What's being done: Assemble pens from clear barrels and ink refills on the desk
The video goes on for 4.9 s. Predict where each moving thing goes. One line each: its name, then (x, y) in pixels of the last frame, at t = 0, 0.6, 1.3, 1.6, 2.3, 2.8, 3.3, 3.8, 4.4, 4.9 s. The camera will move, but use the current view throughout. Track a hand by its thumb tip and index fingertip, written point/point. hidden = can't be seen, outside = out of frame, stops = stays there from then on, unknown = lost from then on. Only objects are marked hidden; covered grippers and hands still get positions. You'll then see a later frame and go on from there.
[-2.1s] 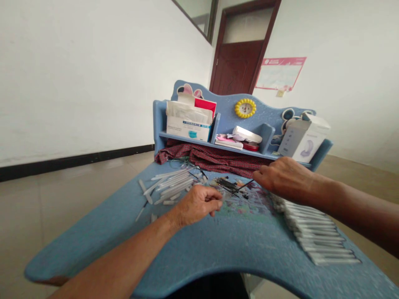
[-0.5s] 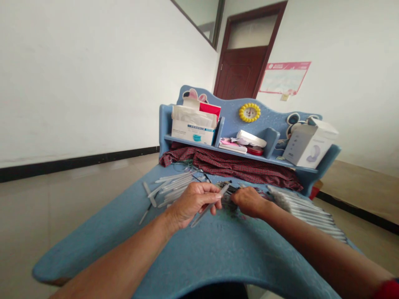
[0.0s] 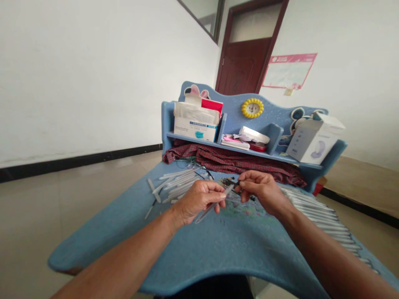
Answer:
clear pen barrel: (214, 204) (215, 205) (215, 208) (223, 204) (239, 190) (234, 196) (234, 198) (235, 199) (238, 192) (246, 185)
left hand: (228, 197)/(227, 199) (227, 200)/(228, 202) (229, 203)/(228, 204) (231, 205)/(230, 207) (242, 194)/(239, 198) (234, 201)/(232, 206) (234, 200)/(233, 204) (232, 203)/(230, 204) (232, 199)/(229, 202) (202, 189)/(200, 193)
right hand: (239, 184)/(238, 181) (238, 188)/(236, 186) (237, 194)/(236, 192) (239, 196)/(239, 199) (250, 180)/(249, 193) (240, 187)/(245, 200) (240, 188)/(244, 201) (238, 190)/(243, 204) (242, 190)/(237, 190) (254, 177)/(251, 183)

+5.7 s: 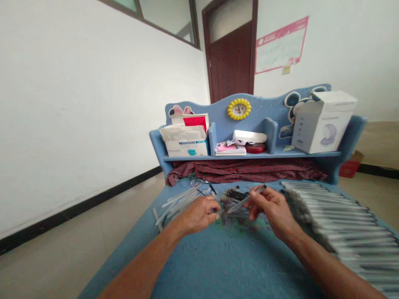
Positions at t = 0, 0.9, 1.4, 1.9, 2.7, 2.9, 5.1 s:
clear pen barrel: (246, 199) (241, 209) (237, 215) (237, 210) (265, 192) hidden hidden
left hand: (217, 218)/(220, 218) (237, 229)/(238, 230) (237, 229)/(241, 228) (238, 224)/(238, 227) (241, 225)/(237, 225) (241, 225)/(237, 225) (155, 229)/(161, 233)
right hand: (252, 191)/(252, 194) (241, 210)/(243, 218) (237, 207)/(238, 212) (239, 205)/(240, 210) (275, 208)/(268, 206) (313, 201)/(303, 199) (275, 256)/(269, 253)

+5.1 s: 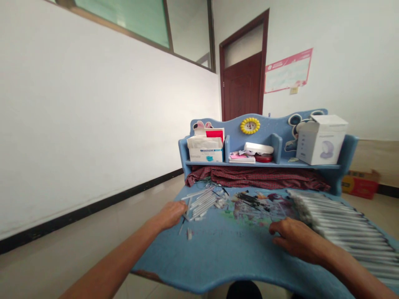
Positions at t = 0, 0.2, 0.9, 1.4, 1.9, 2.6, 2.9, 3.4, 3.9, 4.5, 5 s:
clear pen barrel: hidden hidden (182, 204) (191, 222) (241, 195) (230, 192) (228, 189) (231, 193) (230, 185) (222, 181) (225, 185)
black ink refill: hidden hidden hidden hidden hidden (261, 199) (256, 214) (257, 209) (240, 183) hidden hidden
left hand: (183, 213)/(186, 217) (183, 213)/(186, 218) (175, 214)/(176, 215) (196, 223)/(193, 222) (242, 201)/(242, 201) (233, 191)/(232, 193) (229, 187)/(229, 189) (234, 192)/(233, 193) (227, 188)/(227, 185) (220, 184)/(221, 181) (222, 186)/(222, 184)
right hand: (278, 239)/(273, 239) (278, 239)/(273, 239) (277, 237)/(273, 238) (270, 220)/(271, 221) (257, 206)/(255, 204) (274, 202)/(272, 203) (270, 219)/(271, 224) (271, 214)/(271, 217) (252, 185)/(250, 188) (262, 204)/(262, 206) (255, 199)/(254, 201)

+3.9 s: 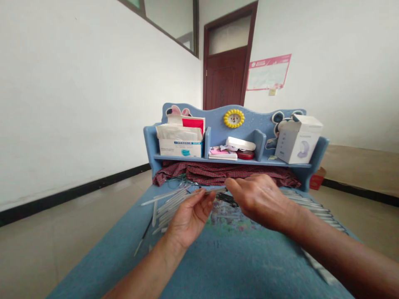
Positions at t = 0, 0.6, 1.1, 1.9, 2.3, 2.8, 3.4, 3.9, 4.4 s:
clear pen barrel: (209, 191) (200, 185) (202, 190) (209, 195) stops
left hand: (205, 194)/(205, 191) (197, 189)/(197, 185) (199, 191)/(198, 189) (207, 196)/(206, 193) (207, 196)/(206, 193) (209, 196)/(207, 194) stops
right hand: (237, 192)/(235, 195) (243, 208)/(242, 210) (236, 203)/(234, 205) (230, 198)/(232, 197) (230, 197)/(232, 197) (230, 200)/(231, 200) (229, 201)/(230, 199) (229, 201)/(227, 200) (231, 195)/(229, 202)

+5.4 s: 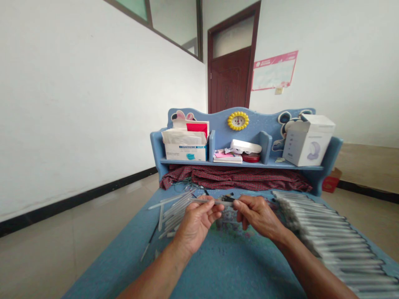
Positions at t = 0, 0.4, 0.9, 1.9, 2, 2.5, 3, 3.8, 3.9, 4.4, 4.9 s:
clear pen barrel: (213, 202) (214, 202) (215, 203) (225, 203) (226, 203) (230, 206) (239, 205) (232, 218) (232, 218) (233, 212) (232, 216)
small clear pen cap: (157, 254) (157, 254) (157, 254) (157, 254) (157, 254) hidden hidden (166, 261) (172, 256) (215, 233) (222, 229)
left hand: (216, 203)/(214, 200) (216, 202)/(213, 200) (216, 203)/(214, 201) (214, 200)/(213, 204) (215, 202)/(212, 204) (217, 207)/(215, 207) (218, 210)/(217, 213) (163, 268)/(156, 281) (169, 266)/(163, 278) (217, 240)/(217, 246) (228, 235)/(227, 242)
right hand: (235, 202)/(238, 217) (234, 205)/(237, 220) (234, 208)/(234, 211) (239, 197)/(241, 212) (240, 196)/(241, 212) (232, 214)/(229, 207) (243, 201)/(242, 205) (235, 209)/(237, 217) (235, 209)/(237, 216) (237, 204)/(237, 210) (232, 212)/(232, 217)

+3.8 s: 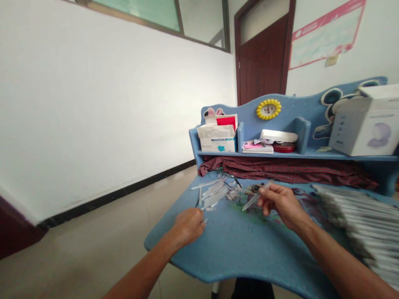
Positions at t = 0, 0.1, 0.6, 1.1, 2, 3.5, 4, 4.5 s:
clear pen barrel: (257, 197) (257, 197) (258, 192) (257, 195) (257, 196) (262, 185) hidden hidden
small clear pen cap: (205, 221) (209, 218) (242, 207) (249, 205) hidden hidden hidden hidden
left hand: (203, 225)/(199, 230) (207, 224)/(204, 230) (244, 212)/(244, 217) (253, 210)/(252, 216) (259, 213)/(261, 212) (259, 205)/(256, 207) (259, 207)/(257, 209) (257, 208)/(257, 209)
right hand: (260, 190)/(262, 197) (260, 190)/(262, 197) (261, 185)/(262, 191) (257, 191)/(257, 196) (259, 194)/(260, 198) (263, 197)/(260, 196) (376, 197)/(367, 199) (391, 212)/(375, 211)

